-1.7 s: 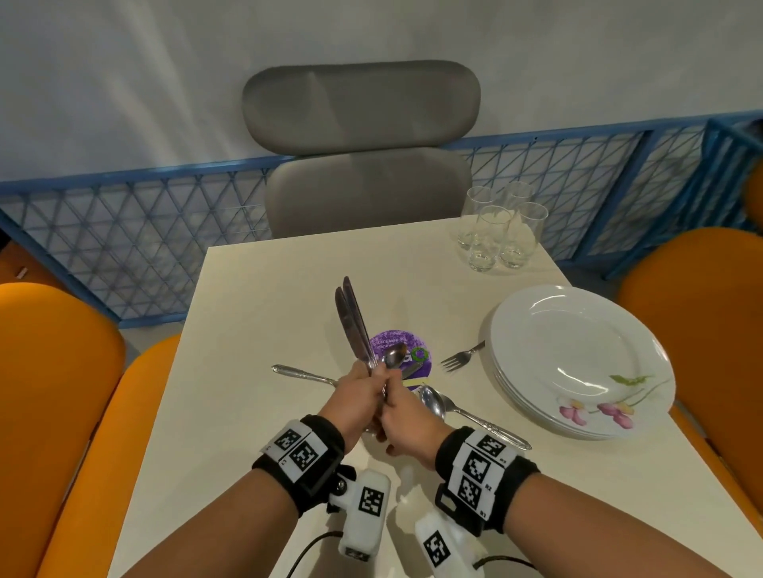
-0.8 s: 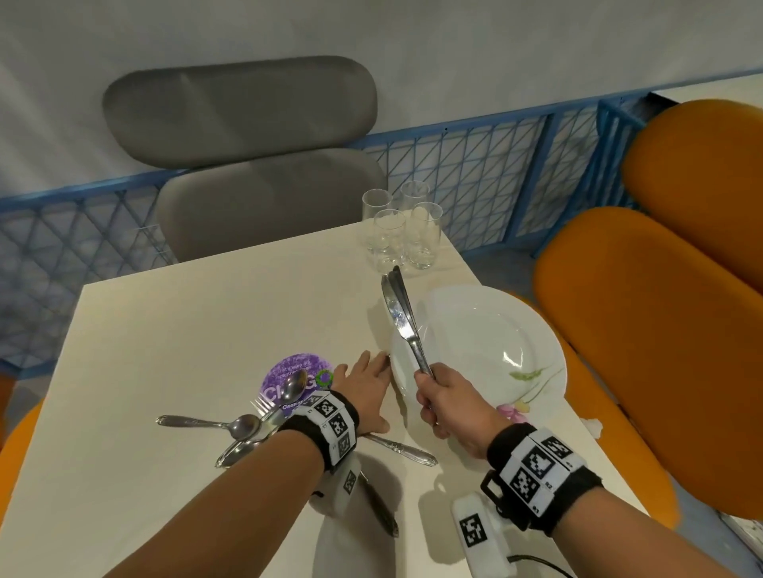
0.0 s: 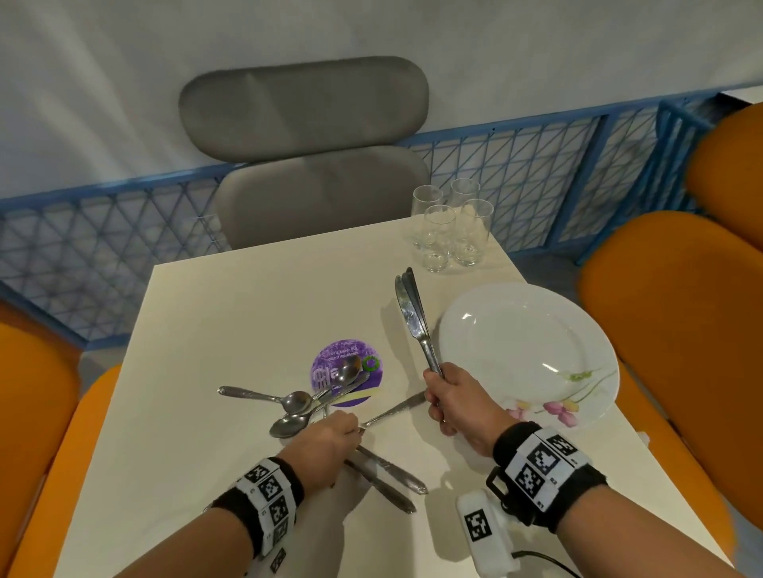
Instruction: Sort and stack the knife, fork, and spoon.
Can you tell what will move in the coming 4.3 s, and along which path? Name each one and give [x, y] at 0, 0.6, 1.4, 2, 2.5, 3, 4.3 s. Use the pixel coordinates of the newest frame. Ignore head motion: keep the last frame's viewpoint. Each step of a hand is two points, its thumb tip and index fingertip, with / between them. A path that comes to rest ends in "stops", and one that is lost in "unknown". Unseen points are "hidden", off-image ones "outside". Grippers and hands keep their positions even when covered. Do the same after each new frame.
bunch of table knives: [423, 338] [410, 367] [411, 366] [409, 360] [396, 357] [399, 354] [403, 366]
steel fork: [384, 415] [351, 419] [334, 437] stops
left hand: [337, 477]/[346, 470] [336, 416]/[340, 419] [308, 400]/[319, 399] [407, 365]/[406, 383] [418, 377]/[405, 382] [422, 376]/[408, 380] [407, 387]/[393, 386]
right hand: [428, 375]/[432, 385] [411, 400]/[409, 412] [416, 387]/[414, 398] [413, 391]/[407, 394] [410, 402]/[412, 390] [420, 416]/[424, 401] [419, 411]/[418, 391]

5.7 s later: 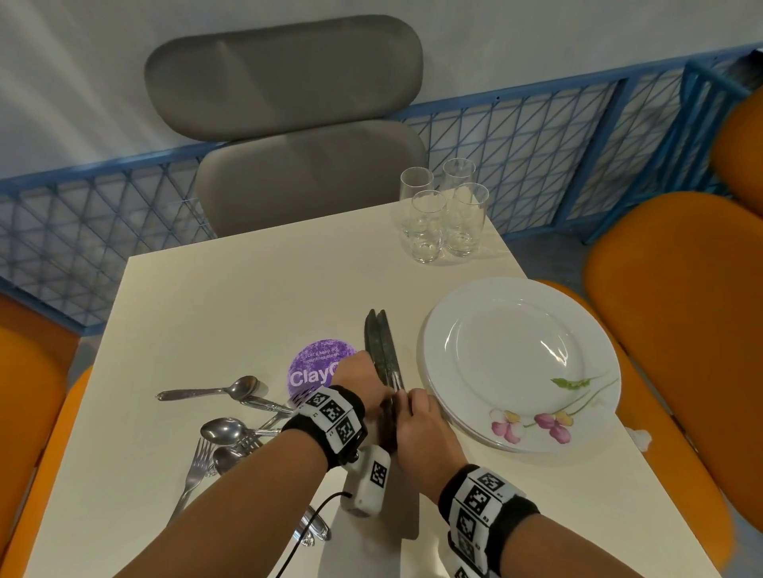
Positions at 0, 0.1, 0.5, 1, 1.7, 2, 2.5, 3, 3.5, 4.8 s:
bunch of table knives: [389, 371] [388, 371] [389, 374] [383, 371] [374, 378] stops
steel spoon: [210, 391] [210, 391] [210, 391] [210, 391] [221, 390] [210, 391] [229, 373] [248, 386] [236, 378] [175, 403]
steel spoon: [272, 405] [272, 405] [272, 405] [272, 405] [272, 405] [272, 405] [257, 414] [280, 377] [254, 368] hidden
left hand: [393, 390]/[376, 382] [389, 390]/[374, 383] [388, 393]/[377, 397] [347, 387]/[348, 379] [205, 397]/[206, 384] [188, 404]/[191, 402] [212, 382]/[227, 377] [244, 398]/[250, 403] [240, 389]/[251, 390] [172, 413]/[190, 416]
right hand: [400, 463]/[401, 425] [398, 462]/[402, 424] [407, 450]/[411, 435] [400, 430]/[389, 410] [315, 447]/[322, 425] [302, 423]/[300, 407] [299, 408]/[300, 400] [304, 398]/[291, 399] [253, 378]/[268, 362] [288, 438]/[277, 423]

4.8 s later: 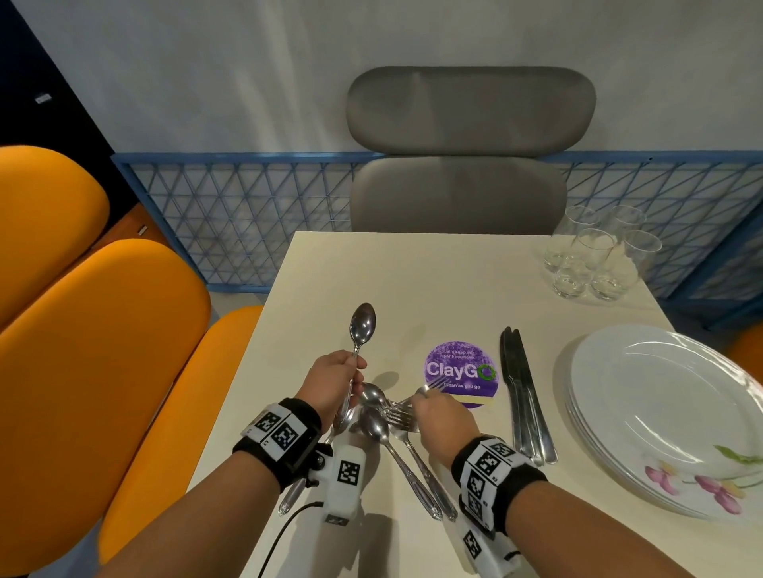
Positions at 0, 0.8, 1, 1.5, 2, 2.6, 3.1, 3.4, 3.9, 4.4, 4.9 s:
steel spoon: [355, 354] [368, 359] [374, 364] [339, 361] [351, 367] [396, 370] [404, 366] [414, 363] [478, 356] [483, 363] [480, 365]
steel spoon: [396, 406] [391, 354] hidden hidden hidden hidden hidden hidden hidden hidden hidden
steel spoon: [401, 461] [401, 461] [396, 457] [386, 446] [389, 391] hidden hidden hidden hidden hidden hidden
left hand: [350, 362]/[365, 369] [369, 369]/[383, 371] [374, 370]/[387, 371] [336, 367]/[353, 367] [349, 375]/[365, 376] [396, 374]/[411, 373] [408, 366]/[427, 368] [415, 366]/[428, 371] [477, 371]/[481, 370] [483, 372]/[477, 372] [481, 376]/[472, 372]
right hand: [428, 418]/[416, 402] [394, 382]/[396, 379] [378, 394]/[386, 392] [395, 448]/[403, 453] [388, 397]/[391, 406] [397, 367]/[397, 375] [406, 361]/[412, 383] [413, 388]/[410, 377] [477, 385]/[475, 391] [488, 396]/[489, 402] [487, 393]/[484, 399]

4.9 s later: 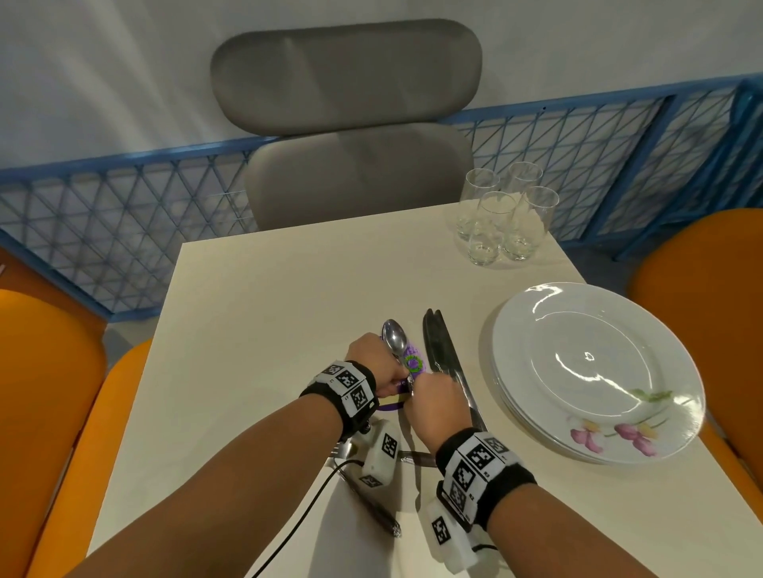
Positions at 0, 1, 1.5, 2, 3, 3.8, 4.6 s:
steel fork: hidden [363, 451] [358, 445] [318, 454] [320, 416] [327, 407] [378, 389]
steel fork: hidden [227, 527] [255, 469] [258, 466] hidden hidden hidden
steel fork: [340, 485] [340, 485] [340, 485] [314, 450] hidden hidden hidden
steel fork: [269, 471] [269, 471] [269, 471] [269, 471] [269, 471] [269, 471] [289, 459]
left hand: [405, 371]/[397, 367] [289, 392]/[290, 383] [258, 472]/[240, 465] [259, 468]/[244, 476] [322, 419]/[323, 433] [326, 401]/[330, 406] [309, 428]/[308, 436]
right hand: [414, 388]/[413, 394] [378, 438]/[376, 429] [371, 444]/[369, 441] [343, 466]/[340, 464] [328, 437]/[316, 434] [334, 423]/[318, 423] [375, 406]/[365, 409]

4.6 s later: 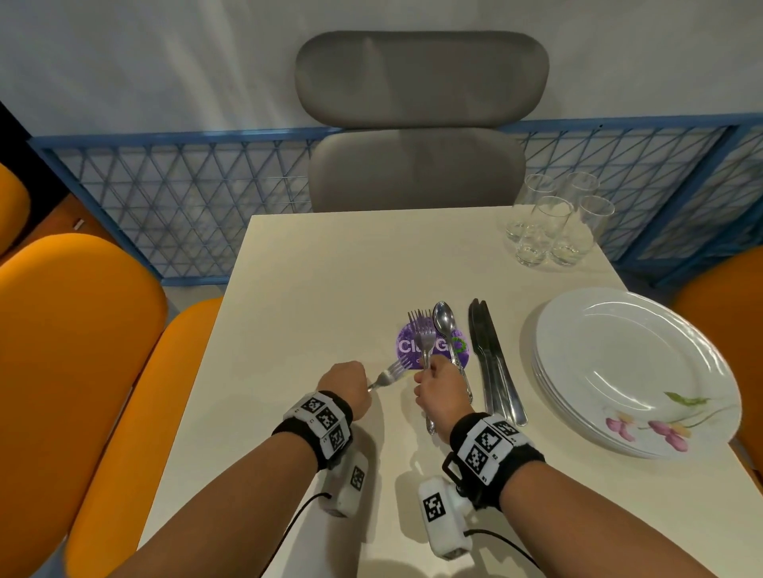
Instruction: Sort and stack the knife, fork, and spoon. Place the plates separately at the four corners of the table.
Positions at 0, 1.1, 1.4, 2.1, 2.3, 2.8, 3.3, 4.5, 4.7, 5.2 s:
steel fork: [427, 360] [389, 358] [384, 359] [421, 341] [422, 340] [424, 343] hidden [443, 324] stops
white plate with pink flowers: [637, 369] [637, 369] [637, 369] [637, 369] [637, 369] [637, 369] [637, 369] [632, 371] [633, 373] [555, 325]
left hand: [361, 387]/[359, 393] [392, 359]/[395, 363] [382, 349]/[386, 354] [423, 353]/[420, 349] [422, 354]/[418, 349] [428, 357]/[422, 356] [471, 324]/[470, 327] [548, 318]/[547, 324] [545, 318]/[550, 318] [463, 286]/[478, 279]
right hand: [423, 375]/[413, 376] [394, 376]/[378, 361] [401, 385]/[402, 383] [424, 377]/[424, 376] [423, 373]/[423, 375] [424, 377]/[424, 376] [571, 352]/[568, 348] [717, 407]/[738, 408] [716, 407]/[739, 405] [645, 326]/[651, 317]

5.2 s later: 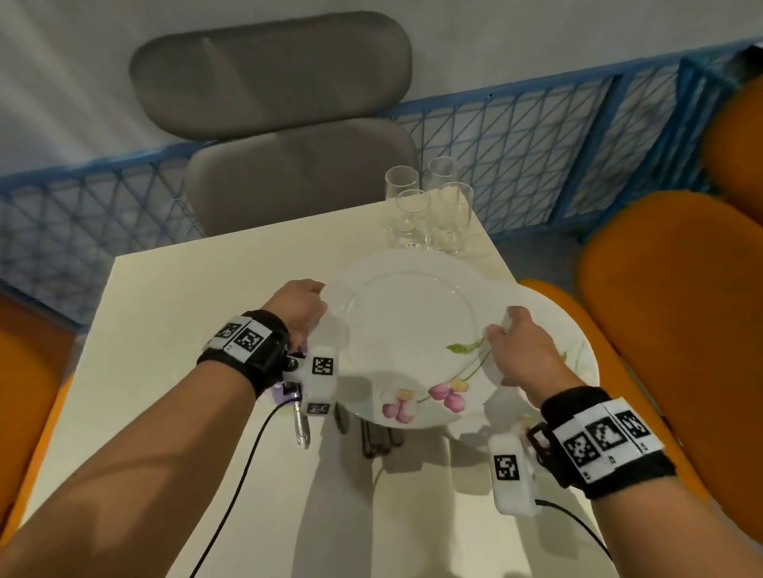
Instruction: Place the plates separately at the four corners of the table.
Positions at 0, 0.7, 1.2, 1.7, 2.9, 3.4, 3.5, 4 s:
white plate with pink flowers: [409, 337] [282, 263] [294, 269] [293, 267] stops
white plate with pink flowers: [551, 346] [551, 346] [551, 346] [551, 346] [551, 346] [551, 346] [551, 346] [499, 366]
left hand: [320, 308]/[336, 297] [215, 289]/[208, 280] [235, 305]/[227, 303] [235, 298]/[233, 294] [240, 294]/[239, 293] [319, 286]/[318, 277] [357, 298]/[360, 292] [418, 316]/[416, 318]
right hand: [497, 321]/[509, 307] [359, 242]/[349, 235] [358, 250]/[353, 244] [354, 249]/[350, 249] [353, 256]/[351, 256] [465, 285]/[462, 271] [523, 306]/[526, 296] [599, 382]/[596, 398]

